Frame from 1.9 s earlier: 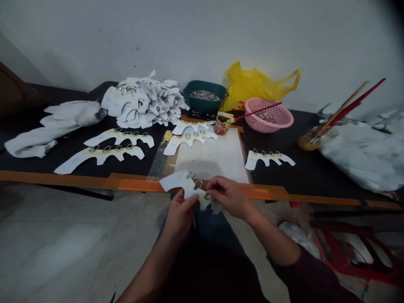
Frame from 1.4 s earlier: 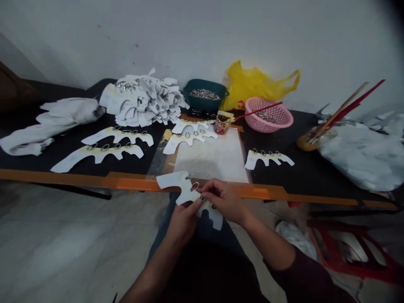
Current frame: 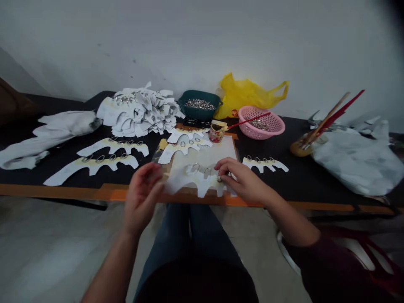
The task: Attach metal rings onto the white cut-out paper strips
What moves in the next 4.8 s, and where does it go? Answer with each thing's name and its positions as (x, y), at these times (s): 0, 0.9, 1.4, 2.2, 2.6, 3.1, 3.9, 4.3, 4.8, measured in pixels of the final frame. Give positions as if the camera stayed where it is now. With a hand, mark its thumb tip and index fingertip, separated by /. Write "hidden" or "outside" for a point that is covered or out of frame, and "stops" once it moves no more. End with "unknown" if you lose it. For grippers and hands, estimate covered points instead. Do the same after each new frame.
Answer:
white cut-out strip with metal rings: (197, 179) (204, 199) (201, 207) (199, 208) (201, 209) (202, 204) (200, 205) (197, 215) (201, 188)
left hand: (167, 184)/(157, 163) (215, 180)/(210, 183) (209, 188)/(203, 188) (204, 191)/(200, 191) (204, 192)/(201, 192) (203, 198)/(203, 197) (202, 196)/(199, 199) (203, 197)/(198, 198) (206, 188)/(204, 169)
right hand: (225, 177)/(222, 180) (216, 190)/(211, 188) (213, 190)/(209, 193) (210, 193)/(210, 186) (210, 193)/(210, 187) (206, 197)/(207, 199) (210, 195)/(205, 198) (208, 196)/(204, 187) (212, 184)/(213, 189)

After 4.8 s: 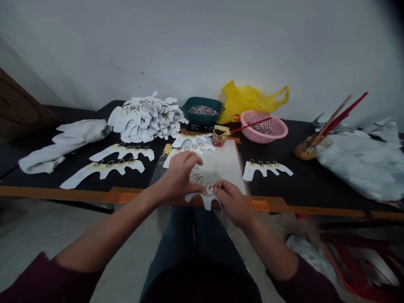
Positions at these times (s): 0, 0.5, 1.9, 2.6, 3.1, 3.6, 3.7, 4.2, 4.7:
white cut-out strip with metal rings: (203, 192) (203, 184) (209, 194) (207, 192) (206, 191) (215, 199) (217, 196) (208, 188) (207, 189)
left hand: (208, 192)/(206, 173) (206, 195)/(209, 196) (210, 197)/(208, 201) (206, 201)/(208, 203) (206, 202)/(209, 203) (210, 194)/(223, 179) (211, 189)/(223, 174) (206, 183)/(210, 175) (204, 181)/(206, 173)
right hand: (213, 188)/(214, 193) (213, 196)/(212, 196) (217, 198)/(219, 200) (220, 205)/(221, 206) (219, 204)/(221, 207) (223, 196)/(225, 198) (223, 191)/(224, 193) (214, 182)/(210, 178) (216, 183)/(211, 183)

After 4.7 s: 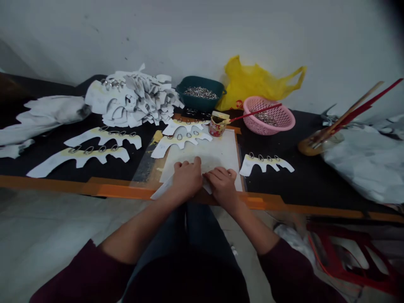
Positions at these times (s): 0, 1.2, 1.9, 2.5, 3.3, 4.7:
white cut-out strip with metal rings: (199, 183) (197, 182) stops
left hand: (196, 175)/(199, 166) (198, 182)/(206, 177) (196, 181)/(204, 179) (199, 186)/(206, 184) (203, 181)/(203, 184) (203, 184)/(204, 183)
right hand: (209, 178)/(203, 178) (209, 181)/(204, 180) (211, 178)/(207, 181) (211, 180)/(208, 185) (212, 182)/(207, 185) (213, 182)/(210, 180)

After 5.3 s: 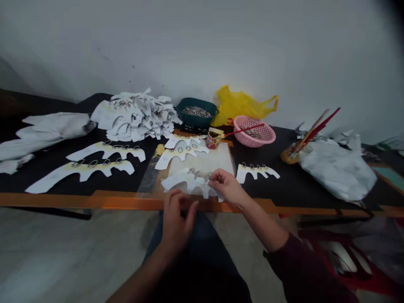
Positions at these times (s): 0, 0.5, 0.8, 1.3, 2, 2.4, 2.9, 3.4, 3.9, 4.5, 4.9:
white cut-out strip with metal rings: (193, 183) (178, 195) (180, 194) (181, 200) (187, 198) (184, 203) (184, 199) (187, 205) (183, 207) (194, 221) (194, 234)
left hand: (197, 201)/(193, 196) (192, 196)/(190, 184) (190, 198)/(187, 189) (195, 209)/(192, 194) (192, 205)/(196, 208) (198, 211)/(196, 212) (195, 212)/(195, 205) (194, 218)/(190, 207) (194, 214)/(189, 204) (204, 215)/(210, 214) (204, 219)/(208, 219)
right hand: (208, 183)/(211, 182) (200, 199)/(205, 194) (204, 195)/(200, 190) (200, 201)/(199, 205) (203, 204)/(198, 210) (201, 207)/(199, 210) (200, 206)/(201, 204) (195, 206)/(200, 198) (200, 212)/(200, 200) (210, 209)/(205, 213) (208, 213)/(205, 218)

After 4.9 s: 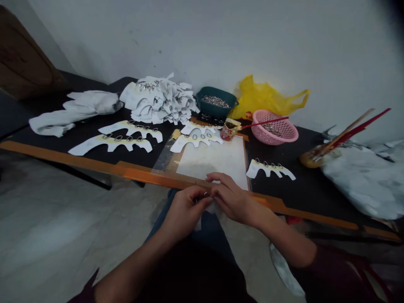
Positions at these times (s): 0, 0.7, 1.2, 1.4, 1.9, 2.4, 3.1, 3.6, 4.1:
white cut-out strip with metal rings: (201, 210) (202, 207) (200, 202) (199, 204) (203, 204) (198, 190) (190, 183) stops
left hand: (211, 199)/(215, 201) (204, 202)/(207, 205) (200, 199)/(203, 199) (201, 200)/(204, 200) (205, 202)/(206, 199) (193, 203)/(192, 192) (200, 187)/(198, 178) (205, 192)/(200, 186) (207, 190)/(201, 191)
right hand: (217, 195)/(213, 199) (210, 201)/(203, 201) (210, 194)/(205, 193) (208, 195)/(203, 196) (209, 198)/(206, 179) (217, 185)/(215, 173) (211, 185)/(206, 184) (208, 188)/(208, 187) (211, 187)/(210, 183)

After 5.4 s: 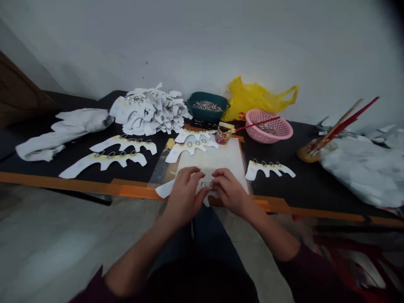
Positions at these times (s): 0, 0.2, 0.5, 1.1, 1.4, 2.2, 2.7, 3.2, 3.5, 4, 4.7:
white cut-out strip with metal rings: (201, 189) (204, 195) (206, 199) (206, 200) (208, 205) (206, 208) (204, 212) (207, 209) (206, 210) (204, 206) (203, 188)
left hand: (208, 194)/(208, 184) (217, 181)/(216, 184) (214, 180)/(211, 185) (208, 188)/(201, 187) (210, 192)/(203, 190) (209, 194)/(201, 195) (208, 197)/(200, 197) (207, 200)/(202, 201) (205, 199)/(200, 201) (203, 201)/(199, 204) (204, 191)/(205, 186)
right hand: (218, 186)/(211, 189) (221, 185)/(215, 187) (220, 191)/(215, 193) (218, 190)/(216, 186) (213, 192)/(210, 186) (214, 198)/(215, 190) (214, 199)/(214, 194) (211, 200)/(210, 194) (212, 198)/(208, 201) (209, 198)/(205, 201) (216, 191)/(219, 191)

